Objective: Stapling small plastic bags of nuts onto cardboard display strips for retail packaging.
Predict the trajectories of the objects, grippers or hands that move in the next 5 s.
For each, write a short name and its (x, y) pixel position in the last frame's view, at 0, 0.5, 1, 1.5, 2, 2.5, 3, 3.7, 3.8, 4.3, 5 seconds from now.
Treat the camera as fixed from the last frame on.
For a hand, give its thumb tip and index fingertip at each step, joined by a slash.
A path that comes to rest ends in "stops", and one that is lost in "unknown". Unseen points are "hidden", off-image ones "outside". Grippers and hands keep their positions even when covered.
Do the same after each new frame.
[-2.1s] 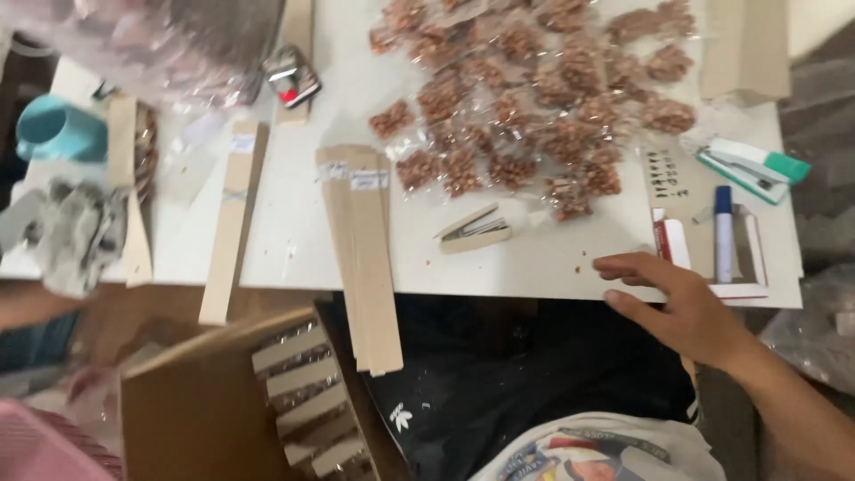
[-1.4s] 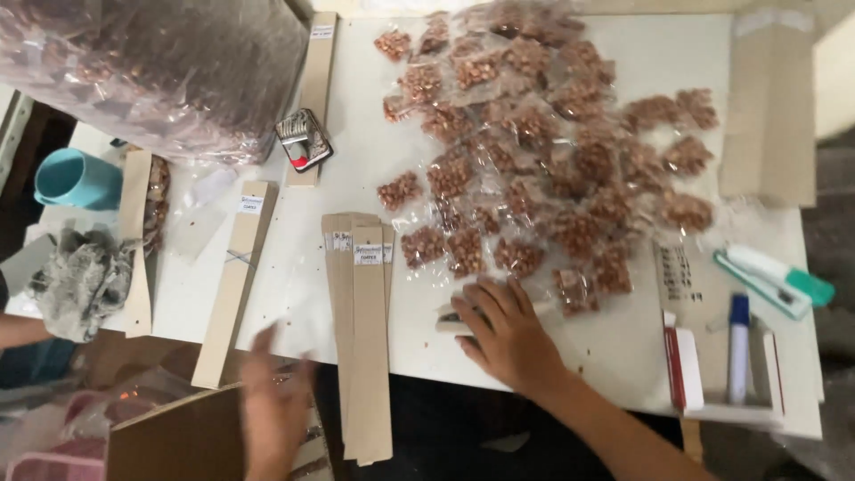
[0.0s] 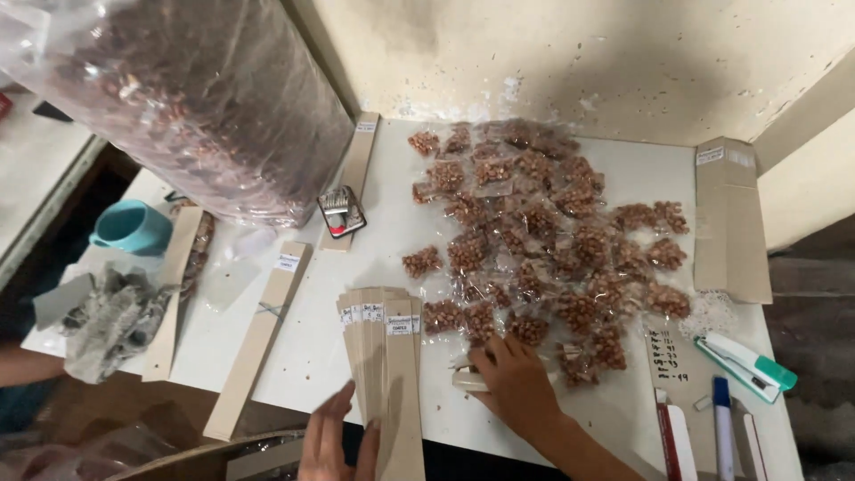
small beige stapler: (478, 379) (460, 294) (485, 370) (539, 367) (501, 339) (495, 322) (505, 296) (474, 314) (476, 318) (531, 319) (505, 318)
labelled cardboard display strip: (402, 401) (405, 399) (396, 389) (355, 340) (374, 220) (437, 214) (438, 213) (451, 230) (444, 224) (393, 238) (387, 256)
small clear bag of nuts: (478, 321) (478, 321) (478, 321) (478, 321) (476, 327) (468, 353) (468, 347) (450, 351) (453, 355) (442, 356) (436, 359)
small clear bag of nuts: hidden hidden hidden hidden hidden hidden hidden hidden hidden (474, 330) (442, 314)
left hand: (376, 420)/(355, 384) (433, 467)/(391, 434) (395, 450)/(362, 435) (368, 433)/(349, 432) (404, 335)/(404, 324) (455, 320)/(468, 314) (458, 318)/(467, 312) (454, 346)/(441, 327) (459, 356)/(446, 325) (429, 330)/(435, 336) (420, 336)/(429, 329)
right hand: (471, 389)/(476, 356) (458, 309)/(463, 274) (496, 345)/(486, 339) (534, 363)/(520, 346) (506, 337)/(506, 323) (486, 325)/(485, 303) (479, 307)/(485, 286) (441, 289)/(446, 286) (445, 302)/(455, 297) (504, 331)/(504, 323) (516, 311)/(514, 305)

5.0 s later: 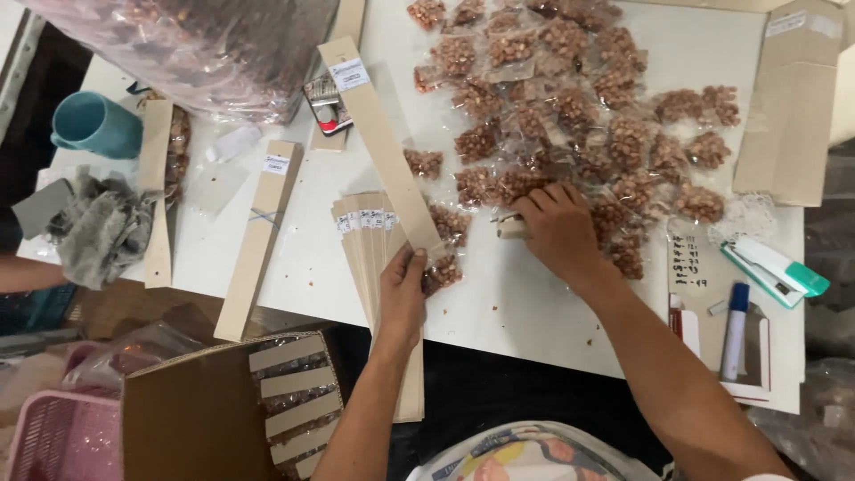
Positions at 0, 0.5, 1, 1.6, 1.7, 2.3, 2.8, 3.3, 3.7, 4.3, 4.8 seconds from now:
small beige stapler: (516, 227) (535, 209) (490, 229) (492, 228) (514, 214) (506, 236) (485, 221) (506, 216) (552, 194) (517, 217) (509, 202)
labelled cardboard display strip: (383, 158) (388, 151) (435, 137) (492, 149) (476, 176) (417, 164) (430, 143) (479, 148) (505, 167) (469, 159) (492, 159)
small clear bag of nuts: (518, 187) (495, 200) (468, 274) (479, 275) (484, 286) (462, 284) hidden hidden hidden hidden hidden
small clear bag of nuts: hidden hidden hidden hidden hidden (501, 259) (470, 266) (486, 269) (511, 274) (492, 287) hidden
small clear bag of nuts: hidden hidden hidden hidden hidden hidden hidden hidden hidden (486, 257) (503, 266)
left hand: (424, 247)/(433, 239) (430, 244)/(441, 237) (449, 241)/(468, 252) (486, 266)/(496, 269) (468, 275)/(479, 272) (446, 244)/(438, 242) (460, 240)/(475, 247) (481, 249)/(491, 266) (496, 254)/(505, 265) (457, 218)/(468, 236) (497, 243)/(507, 254)
right hand: (529, 220)/(527, 213) (523, 220)/(528, 214) (471, 239)/(476, 222) (492, 191)/(471, 204) (487, 220)/(486, 222) (480, 254)/(483, 238) (469, 237)/(475, 226) (510, 156)/(488, 153) (529, 186)/(532, 196) (503, 229)/(508, 218) (514, 151)/(490, 165)

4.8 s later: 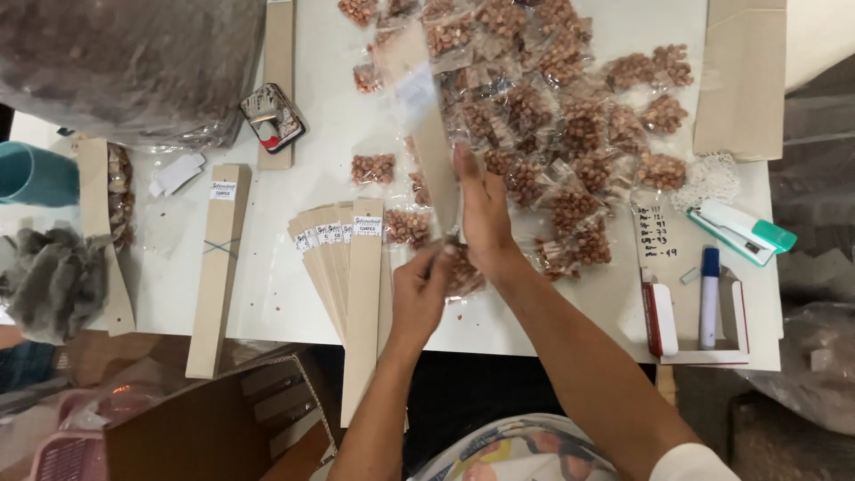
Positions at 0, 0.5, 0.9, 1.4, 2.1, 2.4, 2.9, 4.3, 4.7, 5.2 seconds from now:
small beige stapler: (458, 200) (533, 140) (465, 200) (442, 200) (449, 201) (453, 160) (448, 145) (445, 170) (484, 173) (455, 136)
labelled cardboard display strip: (434, 158) (396, 175) (409, 170) (423, 170) (403, 189) (403, 186) (390, 197) (408, 217) (410, 218) (419, 218)
small clear bag of nuts: (461, 267) (444, 255) (457, 279) hidden hidden hidden hidden hidden hidden hidden
small clear bag of nuts: hidden (501, 158) (449, 252) (454, 262) (449, 282) hidden hidden hidden hidden hidden
small clear bag of nuts: hidden hidden hidden hidden (436, 253) (441, 250) (435, 253) (449, 274) hidden hidden
small clear bag of nuts: hidden hidden hidden hidden hidden hidden hidden (436, 246) (436, 248) (446, 261)
small clear bag of nuts: hidden hidden hidden hidden hidden hidden hidden hidden (475, 196) (435, 234)
left hand: (451, 245)/(465, 254) (422, 232)/(422, 221) (415, 220)/(434, 223) (436, 238)/(445, 243) (390, 219)/(417, 219) (418, 221)/(433, 239) (405, 222)/(420, 237) (410, 232)/(416, 230) (396, 231)/(396, 218) (413, 219)/(433, 237)
right hand: (452, 149)/(436, 164) (509, 155)/(516, 145) (448, 209)/(457, 197) (418, 140)/(407, 168) (438, 215)/(446, 200) (418, 167)/(423, 173) (446, 160)/(451, 133) (436, 185)/(433, 158) (447, 182)/(452, 176) (422, 133)/(421, 151)

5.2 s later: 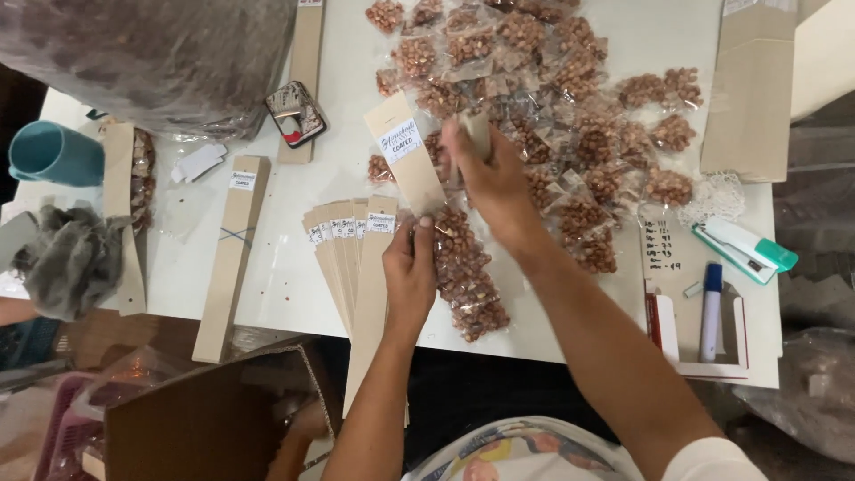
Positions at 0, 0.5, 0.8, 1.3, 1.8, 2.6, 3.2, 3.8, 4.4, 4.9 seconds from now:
small beige stapler: (474, 138) (523, 173) (540, 295) (534, 271) (522, 252) (553, 178) (528, 153) (593, 132) (521, 183) (518, 151)
labelled cardboard display strip: (434, 214) (432, 198) (416, 223) (423, 217) (437, 204) (468, 205) (499, 207) (469, 222) (459, 228) (480, 217)
small clear bag of nuts: (449, 230) (451, 229) (416, 213) (427, 214) (451, 221) (476, 222) hidden hidden hidden hidden
small clear bag of nuts: hidden hidden hidden hidden hidden (538, 198) (502, 212) (473, 219) (461, 221) hidden
small clear bag of nuts: hidden hidden hidden hidden hidden hidden hidden hidden (539, 140) (488, 213)
left hand: (429, 214)/(446, 233) (421, 219)/(429, 215) (388, 200)/(389, 195) (400, 203)/(400, 200) (421, 210)/(419, 195) (444, 198)/(448, 185) (490, 181)/(497, 218) (448, 194)/(451, 183) (437, 192)/(429, 187) (447, 165)/(450, 175)
right hand: (443, 132)/(440, 151) (481, 199)/(473, 190) (508, 276)/(496, 290) (506, 293)/(508, 283) (497, 261)/(514, 254) (518, 198)/(521, 181) (537, 78)/(490, 118) (563, 150)/(572, 146) (539, 160)/(537, 156) (499, 162)/(507, 157)

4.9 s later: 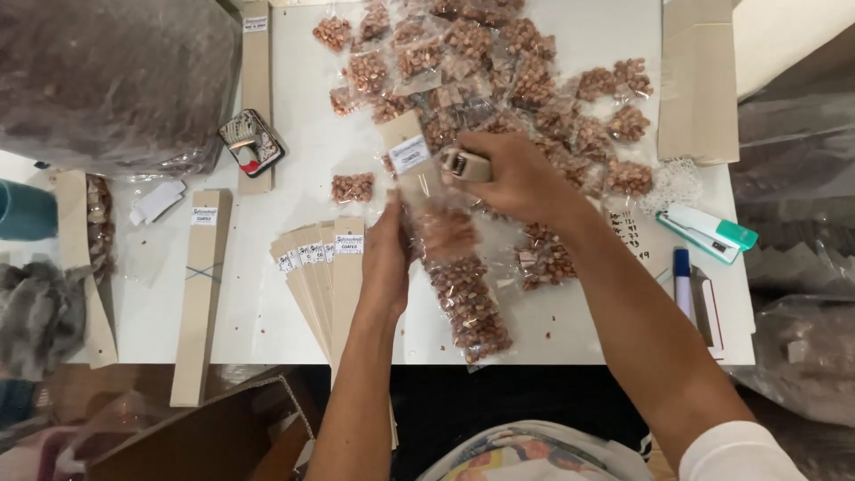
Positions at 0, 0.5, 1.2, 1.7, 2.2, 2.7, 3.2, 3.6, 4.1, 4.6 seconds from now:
small beige stapler: (468, 166) (473, 119) (551, 281) (568, 302) (555, 280) (539, 236) (538, 223) (510, 226) stops
labelled cardboard display strip: (440, 234) (448, 240) (440, 217) (443, 225) (449, 225) (459, 207) (348, 191) (289, 203) (295, 207) (297, 206)
small clear bag of nuts: (446, 230) (449, 219) (423, 188) (428, 191) (440, 196) (465, 195) (379, 209) (323, 212) (328, 214) (332, 211)
left hand: (397, 188)/(408, 194) (429, 204)/(439, 231) (395, 165)/(404, 178) (400, 179)/(400, 197) (414, 182)/(416, 199) (439, 176)/(444, 196) (335, 187)/(354, 199) (262, 208)/(293, 211) (275, 213)/(300, 212) (275, 206)/(300, 210)
right hand: (450, 179)/(459, 172) (447, 109)/(434, 138) (529, 286)/(529, 287) (536, 343)/(522, 305) (536, 305)/(530, 290) (507, 253)/(514, 260) (530, 230)/(537, 205) (516, 240)/(509, 206) stops

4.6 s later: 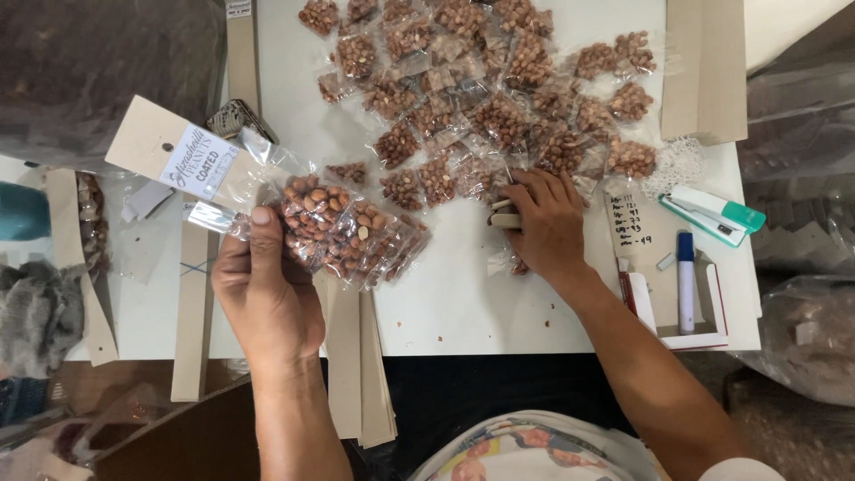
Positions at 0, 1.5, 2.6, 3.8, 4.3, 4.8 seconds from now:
small beige stapler: (506, 215) (540, 280) (523, 246) (498, 244) stops
labelled cardboard display strip: (274, 203) (394, 224) (421, 198) (73, 414) hidden hidden
small clear bag of nuts: (311, 207) (369, 181) (416, 185) hidden hidden hidden
left hand: (250, 204)/(278, 207) (335, 162)/(352, 170) (385, 172)/(393, 188) (20, 480)/(48, 450) unknown
right hand: (509, 226)/(506, 195) (511, 317)/(492, 266) (507, 229)/(496, 254) (503, 236)/(493, 222) (503, 241)/(492, 223) (502, 244)/(493, 223)

